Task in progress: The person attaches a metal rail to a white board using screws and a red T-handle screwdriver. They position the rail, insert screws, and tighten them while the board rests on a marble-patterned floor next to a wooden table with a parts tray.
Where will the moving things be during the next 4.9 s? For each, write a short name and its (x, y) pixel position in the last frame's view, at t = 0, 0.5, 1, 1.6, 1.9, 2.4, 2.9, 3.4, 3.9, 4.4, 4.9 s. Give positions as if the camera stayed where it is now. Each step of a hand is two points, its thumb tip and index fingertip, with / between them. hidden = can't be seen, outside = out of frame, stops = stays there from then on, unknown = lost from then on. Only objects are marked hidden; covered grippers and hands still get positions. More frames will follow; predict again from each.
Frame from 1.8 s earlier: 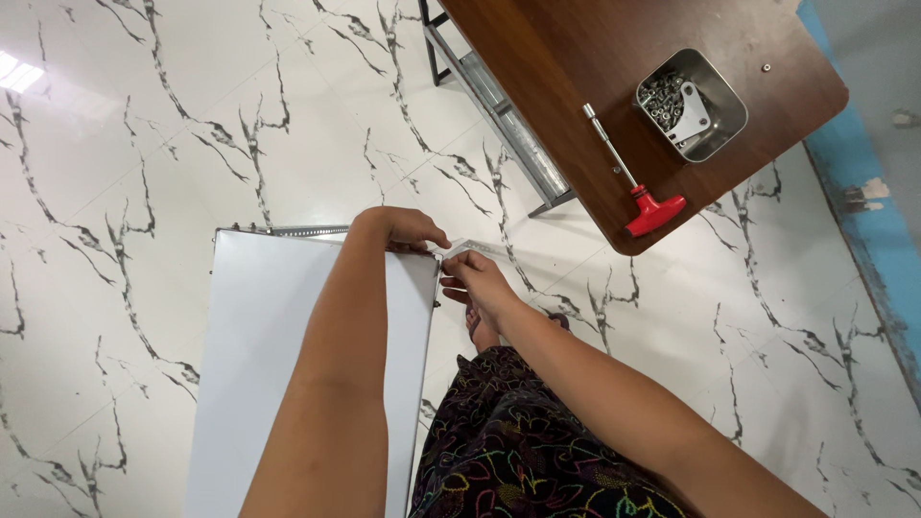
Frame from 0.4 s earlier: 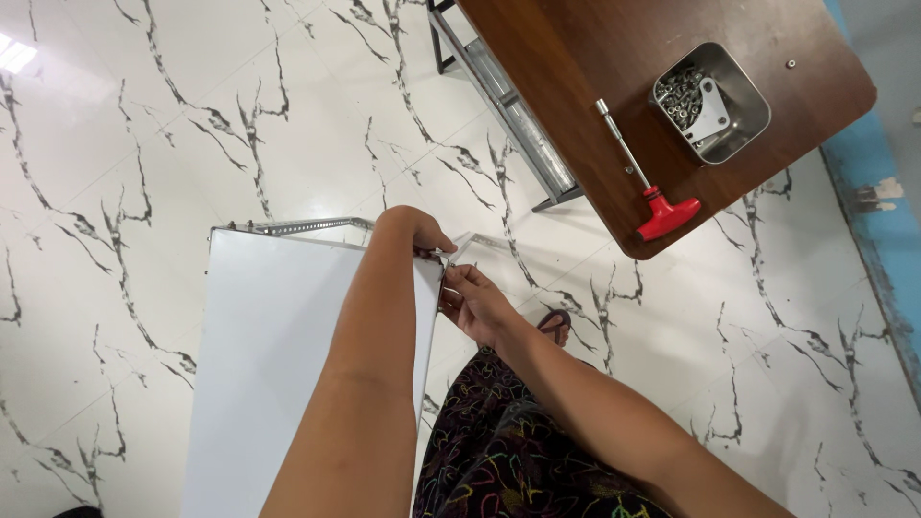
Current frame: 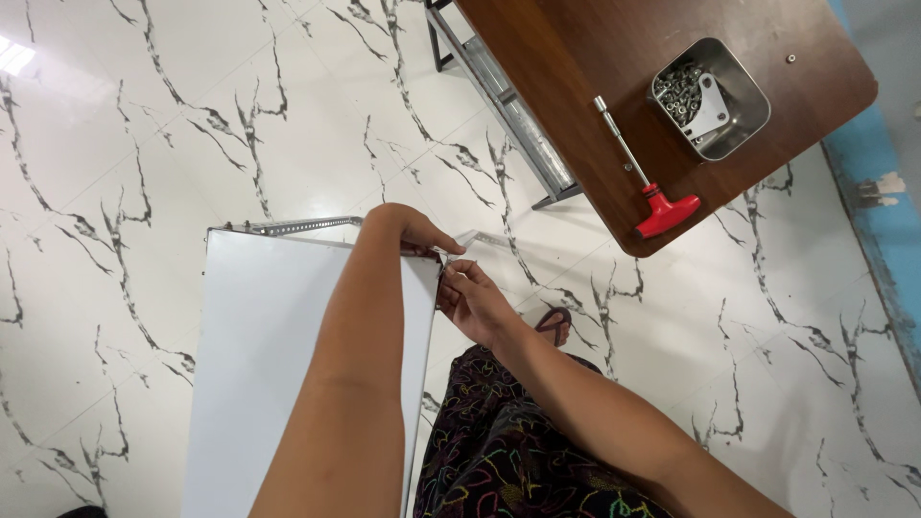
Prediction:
left hand: (462, 254)/(428, 263) (454, 249)/(426, 261) (434, 244)/(423, 255) (426, 267)/(419, 277) (434, 239)/(418, 250) (478, 312)/(432, 266) (499, 282)/(455, 266) (502, 279)/(463, 262) (496, 276)/(463, 260) (496, 277)/(456, 261) (468, 258)/(436, 244)
right hand: (450, 268)/(452, 269) (454, 254)/(447, 266) (453, 260)/(453, 265) (448, 284)/(450, 289) (451, 290)/(456, 288) (473, 269)/(480, 275) (469, 269)/(471, 275) (487, 271)/(478, 285) (483, 268)/(485, 281) (463, 266)/(470, 274) (457, 234)/(454, 242)

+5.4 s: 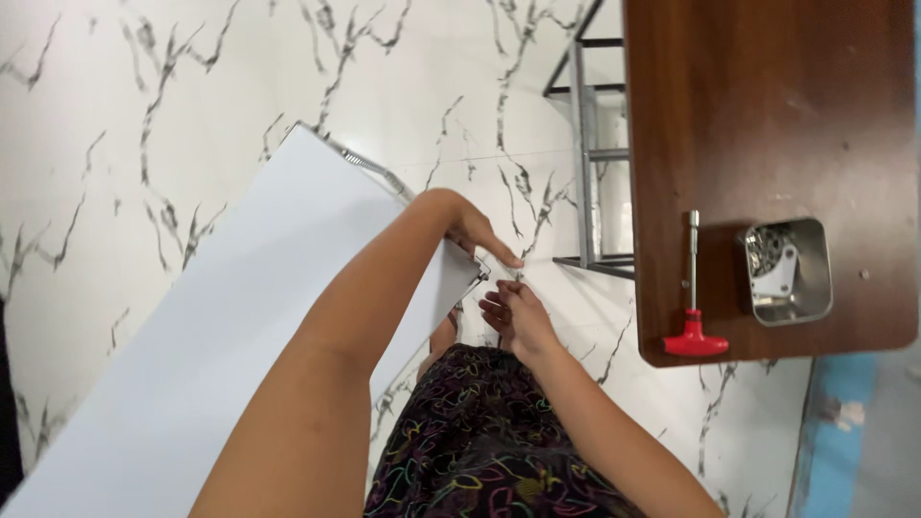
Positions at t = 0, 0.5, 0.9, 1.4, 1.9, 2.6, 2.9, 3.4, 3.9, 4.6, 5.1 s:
left hand: (512, 261)/(474, 255) (475, 253)/(466, 259) (475, 262)/(464, 264) (474, 267)/(463, 265) (478, 270)/(463, 263) (474, 255)/(496, 263) (510, 237)/(489, 256) (494, 266)/(479, 257) (492, 254)/(498, 240) (490, 263)/(500, 246) (491, 262)/(501, 241)
right hand: (504, 289)/(498, 286) (497, 279)/(491, 292) (496, 277)/(492, 286) (491, 279)/(493, 278) (494, 271)/(497, 266) (493, 276)/(491, 272) (493, 277)/(489, 270) (494, 267)/(496, 265) (498, 248)/(494, 256) (498, 262)/(497, 266) (494, 260)/(490, 261)

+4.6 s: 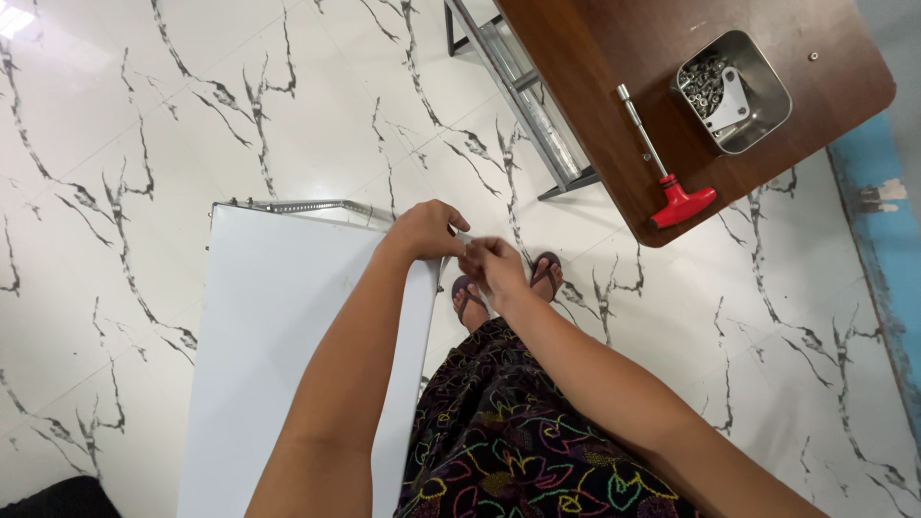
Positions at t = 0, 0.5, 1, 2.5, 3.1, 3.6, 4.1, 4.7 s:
right hand: (471, 245)/(472, 248) (466, 245)/(464, 247) (465, 234)/(457, 254) (463, 241)/(457, 250) (463, 233)/(453, 251) (465, 239)/(465, 239) (464, 239)/(460, 245) (462, 235)/(458, 249)

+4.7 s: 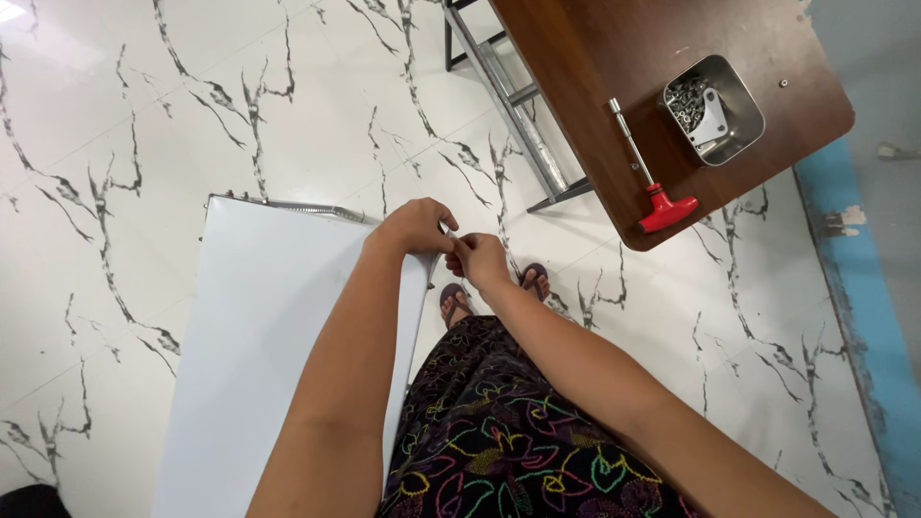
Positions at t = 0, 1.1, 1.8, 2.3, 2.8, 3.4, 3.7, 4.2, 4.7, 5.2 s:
right hand: (452, 238)/(448, 251) (451, 244)/(452, 244) (451, 248)/(450, 253) (449, 247)/(452, 245) (610, 152)/(620, 151) (471, 253)/(472, 243) (451, 252)/(453, 247) (451, 259)/(444, 223) (460, 257)/(445, 245) (458, 258)/(449, 247)

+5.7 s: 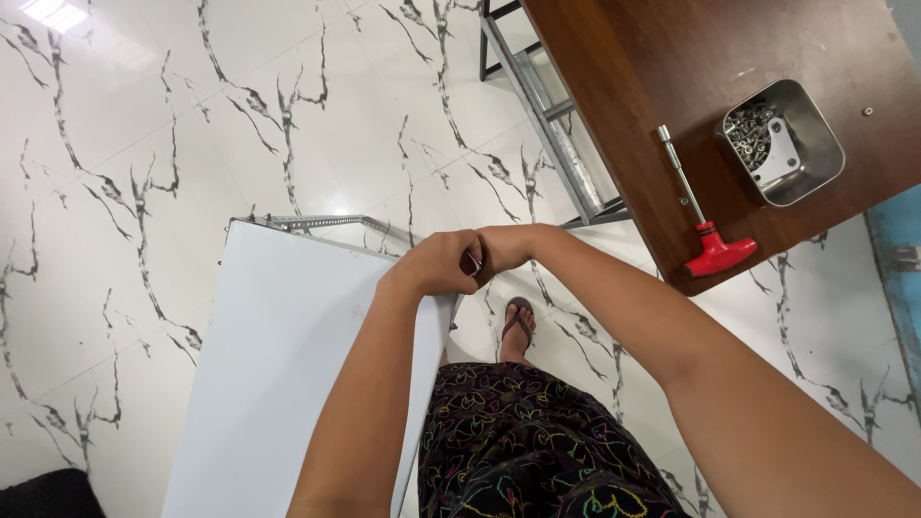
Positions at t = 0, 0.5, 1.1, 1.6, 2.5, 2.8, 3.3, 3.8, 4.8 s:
white slotted metal angle rail: (473, 262) (473, 262) (473, 262) (473, 262) (473, 262) (473, 262) (497, 268) (558, 262) (545, 161)
left hand: (469, 288)/(470, 262) (465, 291)/(472, 265) (464, 289)/(473, 263) (466, 294)/(479, 265) (468, 286)/(479, 261) (465, 281)/(474, 255) (474, 280)/(481, 250) (468, 268)/(469, 267) (473, 264)/(464, 258)
right hand: (480, 290)/(470, 276) (490, 282)/(475, 277) (470, 252)/(476, 265) (461, 269)/(475, 274) (606, 171)/(609, 162) (744, 151)/(760, 143) (484, 277)/(489, 253) (560, 259)/(570, 253) (729, 162)/(709, 170)

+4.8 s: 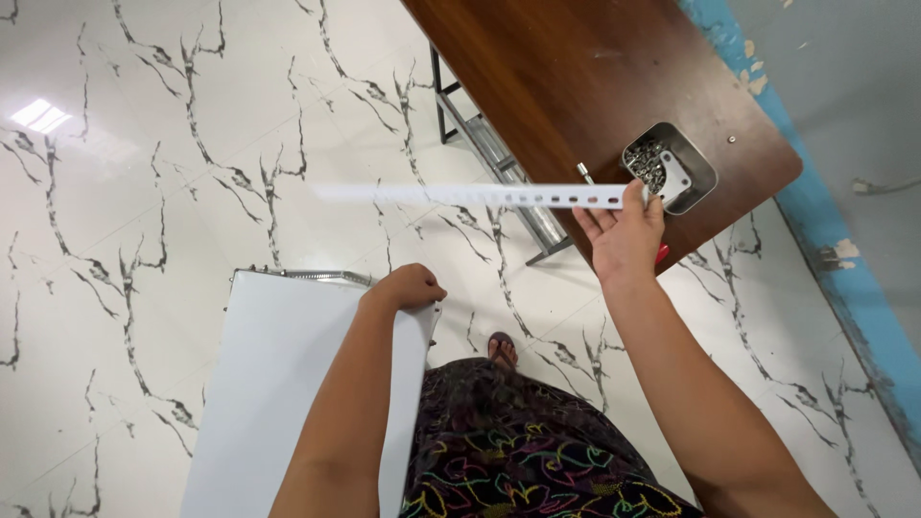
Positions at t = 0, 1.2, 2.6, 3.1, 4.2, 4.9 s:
white slotted metal angle rail: (482, 194) (531, 75) (547, 127) stops
left hand: (441, 296)/(433, 293) (439, 299)/(433, 296) (451, 325)/(430, 326) (444, 328)/(426, 300) (443, 320)/(439, 301) (444, 323)/(441, 298)
right hand: (639, 184)/(626, 192) (592, 214)/(566, 196) (452, 324)/(440, 314) (429, 284)/(417, 306) (444, 293)/(445, 304) (447, 315)/(427, 312)

